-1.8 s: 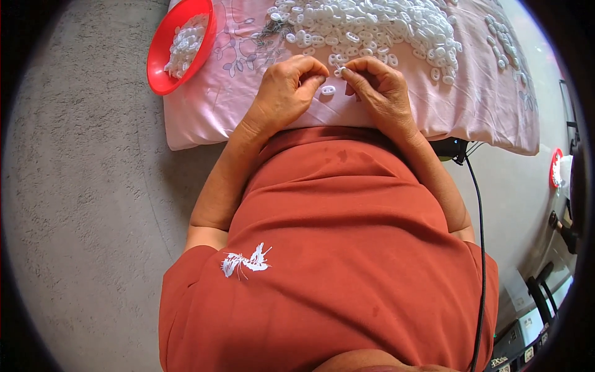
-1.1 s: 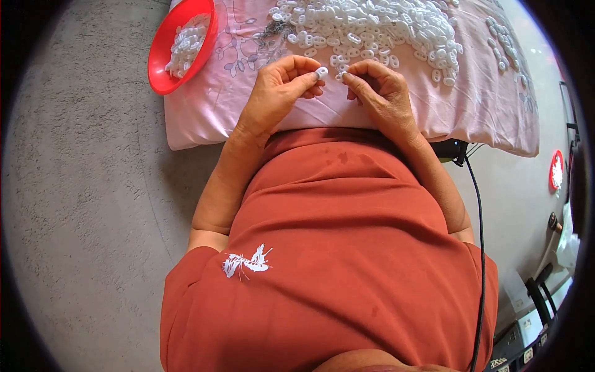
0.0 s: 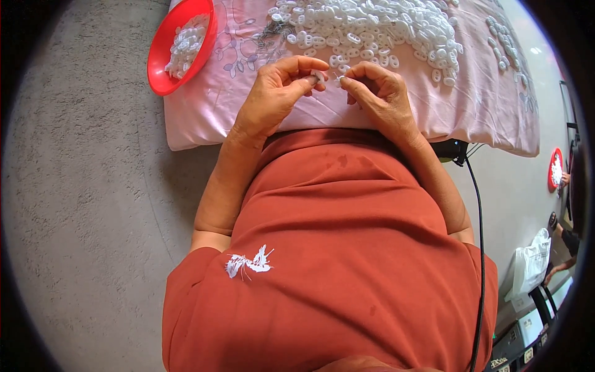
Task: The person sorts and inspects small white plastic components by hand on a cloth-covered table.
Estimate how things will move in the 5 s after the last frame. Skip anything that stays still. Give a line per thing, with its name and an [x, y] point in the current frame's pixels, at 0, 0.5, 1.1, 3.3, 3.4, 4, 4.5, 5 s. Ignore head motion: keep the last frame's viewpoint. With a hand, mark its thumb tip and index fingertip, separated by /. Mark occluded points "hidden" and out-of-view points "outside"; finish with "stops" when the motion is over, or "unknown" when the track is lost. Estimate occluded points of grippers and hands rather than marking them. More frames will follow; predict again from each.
white oval plastic piece: [321, 77] [312, 65] [321, 71] [334, 79] stops
left hand: [315, 76]/[324, 67] [305, 68]/[313, 58] [314, 73]/[321, 62] [329, 80]/[337, 73] [330, 80]/[337, 73] [325, 76]/[332, 70] [325, 78]/[332, 71] unknown

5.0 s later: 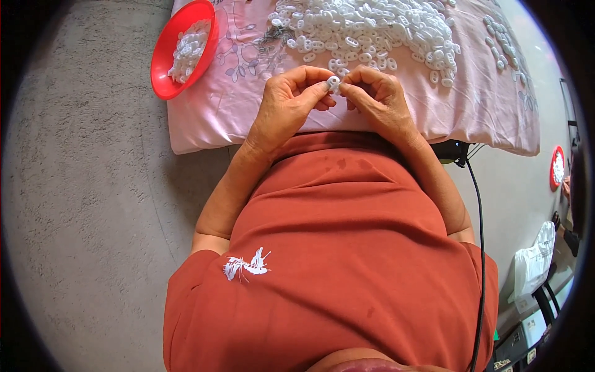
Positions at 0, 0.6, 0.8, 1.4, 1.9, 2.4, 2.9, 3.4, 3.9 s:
white oval plastic piece: [332, 80] [334, 81] [333, 80] [340, 82] [345, 81] [331, 76] hidden hidden hidden
right hand: [342, 87]/[342, 90] [344, 85]/[340, 88] [342, 85]/[339, 87] [353, 83]/[347, 76] [356, 82]/[353, 75] [349, 80]/[344, 77] [356, 74]/[347, 74] [380, 63]/[375, 55] [387, 58]/[392, 44]

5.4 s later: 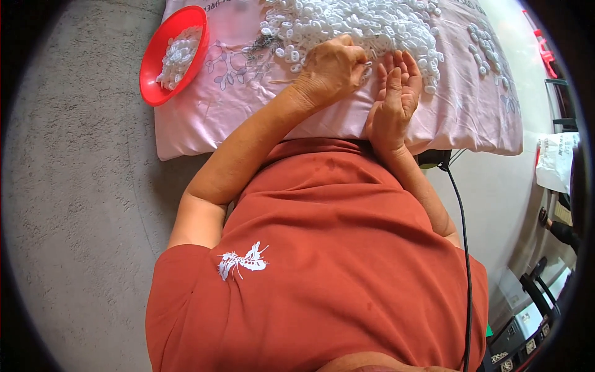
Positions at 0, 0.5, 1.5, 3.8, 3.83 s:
left hand: [363, 66]/[362, 60] [370, 59]/[370, 51] [310, 16]/[308, 17] [299, 79]/[305, 77] [301, 81]/[307, 78]
right hand: [396, 70]/[405, 54] [397, 70]/[403, 53] [381, 63]/[389, 47] [330, 82]/[328, 75] [329, 83]/[328, 76]

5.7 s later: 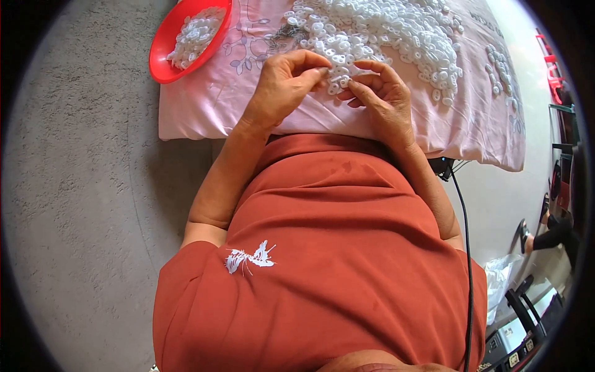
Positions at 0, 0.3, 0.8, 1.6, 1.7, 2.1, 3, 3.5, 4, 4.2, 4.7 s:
small white plastic piece: [351, 82] [349, 83] [346, 84] [346, 85] [346, 85] [349, 84] [361, 76] [359, 77] stops
white oval plastic piece: hidden hidden hidden hidden hidden hidden [331, 89] [328, 83] [324, 80] [319, 85] [308, 91]
tiny metal spring: [330, 69] [347, 72] [343, 74] [344, 77] [345, 77] [348, 79] hidden hidden hidden hidden hidden
left hand: [318, 70]/[325, 65] [339, 72]/[344, 72] [337, 74]/[342, 75] [339, 76]/[341, 78] [339, 76]/[341, 78] [343, 78]/[342, 79] [323, 84]/[323, 81] [325, 86]/[323, 83] [316, 76]/[325, 74] [313, 78]/[322, 78] [300, 83]/[294, 83]
right hand: [353, 84]/[354, 64] [353, 85]/[353, 64] [350, 86]/[351, 66] [351, 86]/[351, 67] [351, 86]/[353, 67] [354, 86]/[355, 66] [365, 79]/[362, 60] [364, 80]/[361, 61] [361, 82]/[358, 61] stops

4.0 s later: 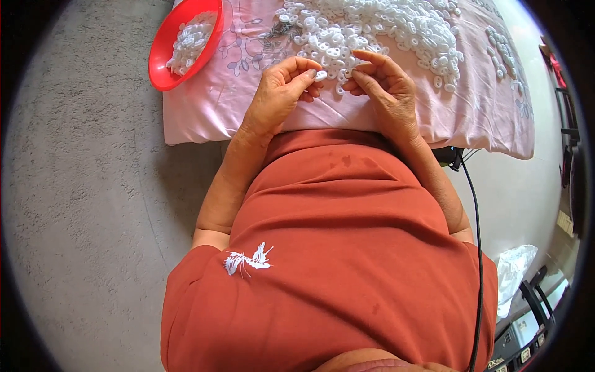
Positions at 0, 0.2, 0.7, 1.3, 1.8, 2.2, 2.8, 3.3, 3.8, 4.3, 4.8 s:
small white plastic piece: [353, 73] [353, 73] [353, 74] [347, 80] stops
white oval plastic piece: [321, 75] [317, 81] [307, 88] [332, 65] [336, 68] [336, 70] [336, 71] [336, 71] [334, 72] [336, 75] [337, 76]
left hand: [313, 72]/[322, 69] [310, 75]/[319, 73] [298, 80]/[292, 80] [327, 66]/[331, 60] [329, 62]/[337, 60] [330, 63]/[339, 63] [330, 67]/[337, 66] [328, 72]/[336, 67] [327, 74]/[334, 66] [329, 77]/[336, 67] [330, 78]/[338, 70]
right hand: [358, 74]/[354, 53] [357, 75]/[353, 54] [357, 76]/[353, 55] [353, 80]/[351, 69] [351, 83]/[347, 76] stops

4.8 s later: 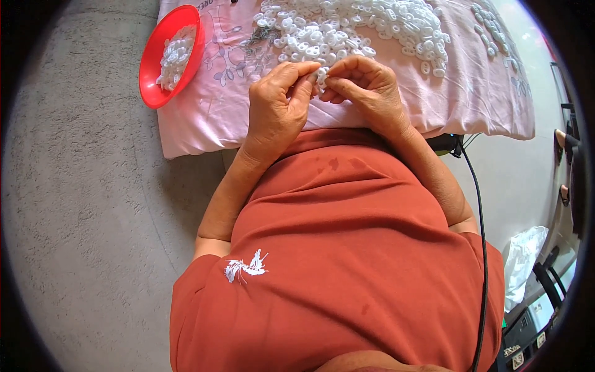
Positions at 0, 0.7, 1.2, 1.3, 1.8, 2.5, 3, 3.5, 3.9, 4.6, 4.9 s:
left hand: [311, 78]/[317, 69] [325, 91]/[320, 69] [326, 92]/[321, 69] [325, 92]/[321, 69] [326, 89]/[321, 70] [330, 87]/[326, 70] [329, 87]/[325, 69] [317, 78]/[322, 71] [314, 78]/[318, 69] [308, 71]/[315, 70] [306, 73]/[312, 65]

